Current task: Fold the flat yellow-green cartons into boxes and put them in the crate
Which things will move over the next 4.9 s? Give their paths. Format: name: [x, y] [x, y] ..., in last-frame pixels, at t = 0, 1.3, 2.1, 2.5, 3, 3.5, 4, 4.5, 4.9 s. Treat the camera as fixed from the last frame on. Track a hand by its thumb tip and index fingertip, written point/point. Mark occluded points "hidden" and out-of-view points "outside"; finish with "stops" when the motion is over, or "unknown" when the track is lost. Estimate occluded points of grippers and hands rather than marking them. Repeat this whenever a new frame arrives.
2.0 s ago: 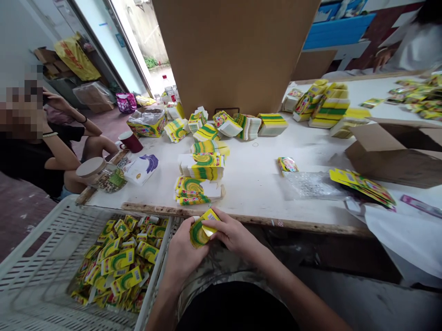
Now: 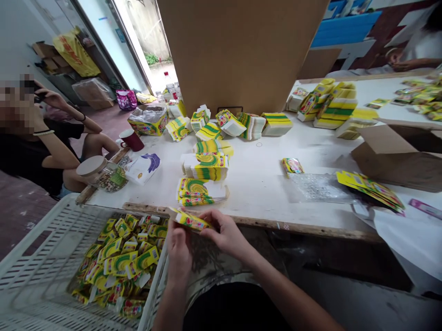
yellow-green carton: [191, 221] [210, 232] [216, 225] [150, 231] hidden hidden hidden hidden hidden
yellow-green carton: [198, 189] [198, 189] [198, 189] [198, 189] [180, 219] [194, 226] [206, 233] [211, 234] [210, 224]
left hand: [178, 226]/[188, 216] [219, 235]/[203, 212] [219, 237]/[206, 217] [162, 232]/[169, 218] [172, 226]/[179, 213] [185, 226]/[185, 219] [217, 243]/[203, 214] [216, 240]/[206, 218] [215, 233]/[199, 213]
right hand: [199, 234]/[198, 223] [217, 228]/[205, 209] [221, 217]/[217, 199] [207, 200]/[207, 188] [199, 223]/[202, 213] [204, 230]/[202, 226] [213, 236]/[214, 210] [210, 225]/[203, 208] [218, 225]/[209, 207]

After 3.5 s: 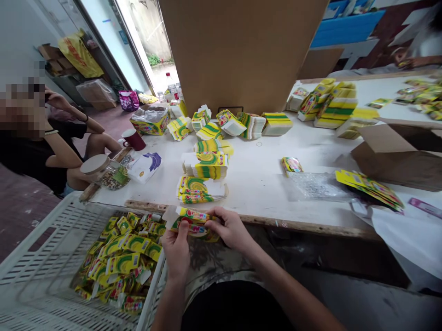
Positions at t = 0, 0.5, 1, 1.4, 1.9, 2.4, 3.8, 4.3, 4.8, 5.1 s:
yellow-green carton: [193, 222] [204, 228] [210, 230] [209, 220] [209, 219] [153, 215] hidden hidden hidden hidden
yellow-green carton: [198, 188] [198, 188] [198, 188] [198, 188] [198, 188] [196, 187] [187, 215] [203, 227] [210, 234] [201, 228]
left hand: [185, 222]/[185, 215] [216, 239]/[203, 211] [215, 236]/[206, 215] [214, 230]/[199, 211] [214, 230]/[202, 211] [168, 224]/[167, 215] [186, 213]/[178, 209] unknown
right hand: [203, 226]/[201, 223] [212, 231]/[212, 206] [209, 221]/[203, 205] [217, 222]/[208, 205] [216, 228]/[212, 204] [198, 198]/[201, 186] [203, 220]/[204, 218] [209, 234]/[205, 219] [208, 227]/[204, 205] [209, 238]/[196, 213]

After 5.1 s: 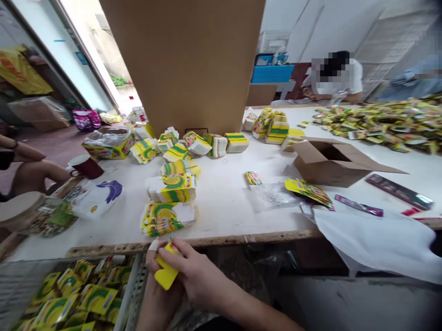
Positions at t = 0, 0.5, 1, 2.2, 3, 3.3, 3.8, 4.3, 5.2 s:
yellow-green carton: [165, 215] [165, 215] [165, 215] [139, 274] [155, 255] [163, 250] [169, 279] [179, 274] [171, 264]
left hand: [179, 264]/[169, 247] [179, 274]/[171, 251] [176, 265]/[162, 247] [128, 275]/[150, 258] [144, 256]/[146, 253] [124, 261]/[126, 249] [185, 278]/[170, 254] [185, 277]/[176, 253] [179, 272]/[167, 244]
right hand: [176, 278]/[159, 250] [182, 275]/[172, 268] [178, 240]/[174, 245] [153, 296]/[163, 275] [160, 271]/[174, 259] [173, 255]/[180, 255] [177, 270]/[180, 227] [183, 263]/[171, 240] [181, 270]/[169, 270]

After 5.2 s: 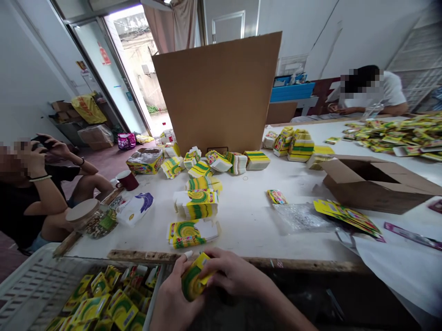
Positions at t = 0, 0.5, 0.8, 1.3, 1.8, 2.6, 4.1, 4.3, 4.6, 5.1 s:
yellow-green carton: [196, 276] [202, 271] [166, 267] hidden hidden hidden hidden hidden hidden hidden
yellow-green carton: [191, 231] [191, 231] [191, 231] [183, 233] [162, 273] [194, 275] [190, 267] hidden hidden hidden
yellow-green carton: hidden hidden hidden hidden [188, 232] [188, 232] [188, 232] [188, 232] [184, 231] [164, 280]
left hand: [204, 287]/[192, 256] [205, 281]/[193, 256] [175, 270]/[155, 259] [151, 276]/[155, 268] [159, 280]/[166, 257] [207, 283]/[189, 254] [195, 275]/[181, 258] unknown
right hand: [207, 283]/[196, 281] [209, 254]/[201, 243] [192, 246]/[191, 228] [194, 246]/[194, 237] [175, 303]/[181, 275] [204, 271]/[207, 234] [196, 252]/[193, 238] [193, 240]/[195, 229] [196, 240]/[195, 231] [176, 322]/[188, 285]

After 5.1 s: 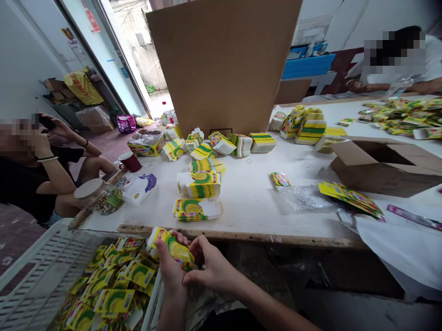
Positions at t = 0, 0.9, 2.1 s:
yellow-green carton: [171, 248] [200, 243] [202, 240]
left hand: [157, 240]/[177, 236] [211, 258]/[198, 231] [203, 255]/[194, 235]
right hand: [183, 282]/[193, 254] [207, 247]/[203, 225] [212, 248]/[200, 232]

